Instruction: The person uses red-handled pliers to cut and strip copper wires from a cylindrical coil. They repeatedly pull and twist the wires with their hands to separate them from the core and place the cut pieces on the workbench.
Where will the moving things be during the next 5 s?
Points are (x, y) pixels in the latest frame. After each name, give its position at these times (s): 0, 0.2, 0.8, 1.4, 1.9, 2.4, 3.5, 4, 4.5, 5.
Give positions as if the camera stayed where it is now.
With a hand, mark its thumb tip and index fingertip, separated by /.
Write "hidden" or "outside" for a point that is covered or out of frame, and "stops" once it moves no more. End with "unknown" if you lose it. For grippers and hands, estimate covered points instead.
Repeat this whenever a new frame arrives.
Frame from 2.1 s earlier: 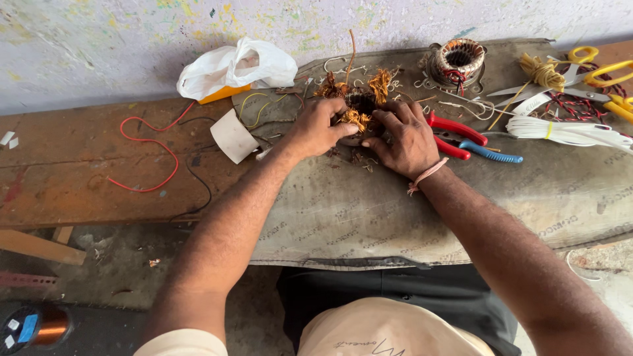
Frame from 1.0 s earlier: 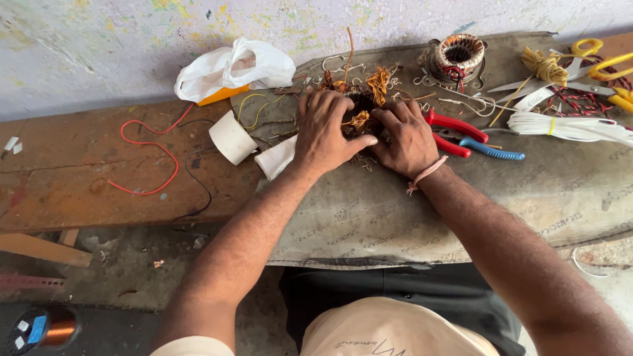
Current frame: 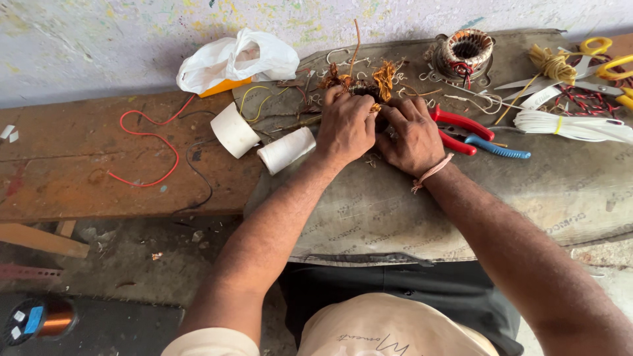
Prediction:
left hand: (371, 115)/(370, 109) (384, 118)/(370, 106) (378, 104)/(368, 103) (381, 108)/(368, 113) (363, 110)/(356, 94) (359, 127)/(364, 95) (359, 166)/(362, 144) (366, 157)/(364, 130) (347, 142)/(342, 123) (354, 129)/(354, 114)
right hand: (379, 134)/(379, 108) (375, 138)/(381, 107) (369, 139)/(387, 107) (369, 139)/(388, 109) (380, 128)/(385, 108) (379, 131)/(375, 120) (379, 127)/(377, 119) (372, 137)/(367, 115) (432, 95)/(432, 91) (386, 120)/(389, 111)

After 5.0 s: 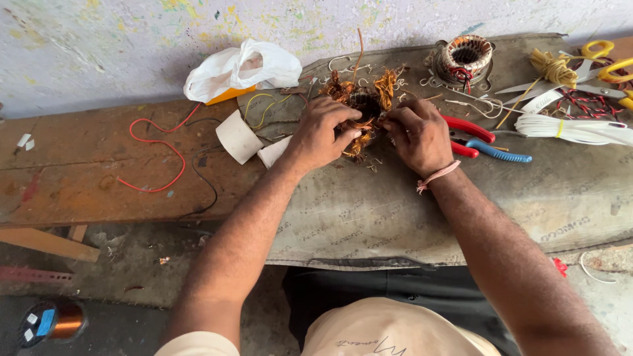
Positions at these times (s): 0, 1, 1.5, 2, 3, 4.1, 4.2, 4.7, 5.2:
red-handled pliers: (459, 134) (459, 134) (459, 134) (459, 134) (430, 125) (431, 127) (429, 131) (431, 123) (423, 128)
left hand: (355, 133)/(355, 118) (363, 137)/(369, 114) (356, 136)/(370, 115) (364, 140)/(379, 119) (380, 144)/(378, 134) (380, 146)/(383, 127) (379, 147)/(381, 131) (377, 146)/(380, 134) (375, 144)/(372, 143)
right hand: (386, 124)/(389, 115) (378, 140)/(391, 126) (376, 154)/(383, 127) (380, 150)/(387, 128) (426, 137)/(438, 122) (425, 142)/(445, 130) (426, 146)/(444, 133) (442, 146)/(440, 125) (440, 151)/(433, 129)

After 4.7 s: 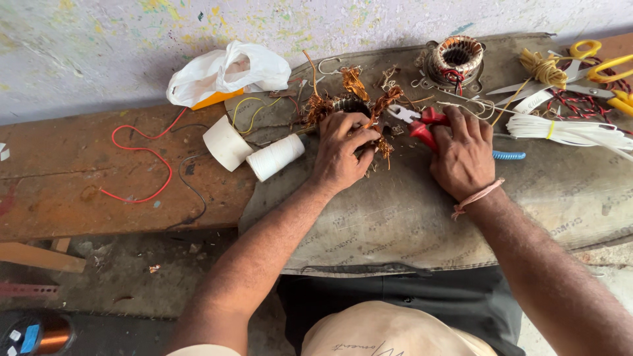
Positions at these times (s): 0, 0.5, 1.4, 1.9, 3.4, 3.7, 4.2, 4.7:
red-handled pliers: (428, 127) (422, 132) (419, 128) (420, 120) (418, 129) (417, 126) (420, 112) (420, 126)
left hand: (372, 149)/(375, 138) (370, 147)/(368, 147) stops
right hand: (438, 148)/(436, 128) (436, 153)/(429, 131) (433, 144)/(421, 118) (431, 135)/(423, 115) (417, 138)/(426, 116) (434, 141)/(431, 110) (433, 115)/(426, 94) (428, 138)/(436, 113)

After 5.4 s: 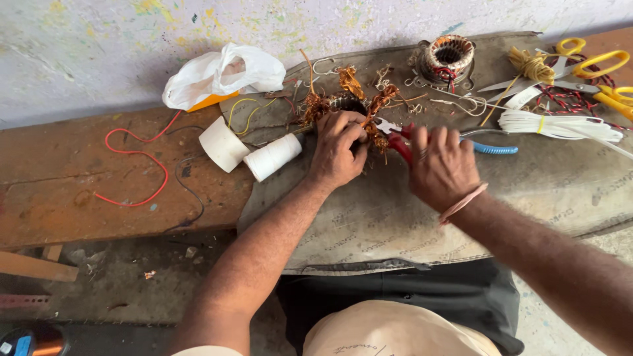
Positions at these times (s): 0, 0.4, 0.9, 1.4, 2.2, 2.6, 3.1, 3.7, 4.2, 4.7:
red-handled pliers: (408, 141) (417, 109) (416, 120) (417, 129) (429, 109) (429, 111) (426, 112) (425, 111) stops
left hand: (361, 144)/(360, 140) (363, 145)/(360, 143) (362, 144)/(360, 142) (363, 144)/(359, 141) (359, 132)/(377, 115) (360, 136)/(375, 118) (356, 133)/(374, 114) (359, 140)/(364, 127) (371, 115)/(362, 108) (367, 112)/(360, 121)
right hand: (406, 150)/(423, 136) (430, 108)/(427, 92) (425, 132)/(432, 108) (424, 142)/(433, 115) (418, 118)/(438, 107) (418, 118)/(440, 111) (416, 121)/(437, 113) (414, 120)/(451, 109) (425, 130)/(435, 109) (424, 131)/(432, 111)

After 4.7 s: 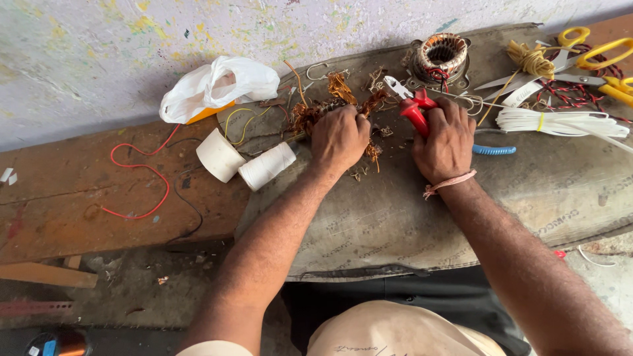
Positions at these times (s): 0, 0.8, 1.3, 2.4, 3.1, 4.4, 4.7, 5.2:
red-handled pliers: (418, 109) (417, 113) (415, 113) (414, 113) (395, 100) (406, 102) (406, 96) (411, 89)
left hand: (362, 116)/(355, 125) (365, 126)/(363, 120) stops
right hand: (420, 133)/(427, 113) (418, 134)/(426, 115) (420, 137)/(425, 119) (437, 126)/(443, 97) (423, 103)/(415, 81) (429, 107)/(430, 93) (429, 105)/(433, 85) (441, 92)/(420, 69)

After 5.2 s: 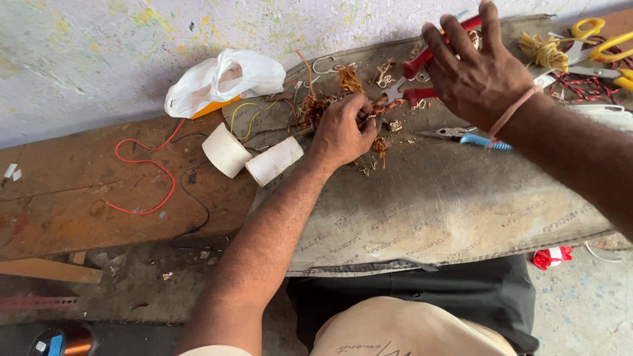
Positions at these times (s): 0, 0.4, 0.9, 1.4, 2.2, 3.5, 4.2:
red-handled pliers: (419, 80) (407, 90) (404, 105) (404, 107) (410, 117) (427, 124) (420, 121)
left hand: (373, 123)/(365, 113) (373, 124)/(366, 116) (348, 112)/(356, 106) (347, 111)/(354, 104) (346, 109)/(353, 104) (356, 101)/(358, 106) (360, 115)/(355, 118)
right hand: (450, 83)/(428, 59) (432, 91)/(421, 70) (426, 110)/(410, 90) (414, 96)/(429, 84) (415, 124)/(426, 105) (428, 136)/(445, 119) (431, 140)/(434, 122)

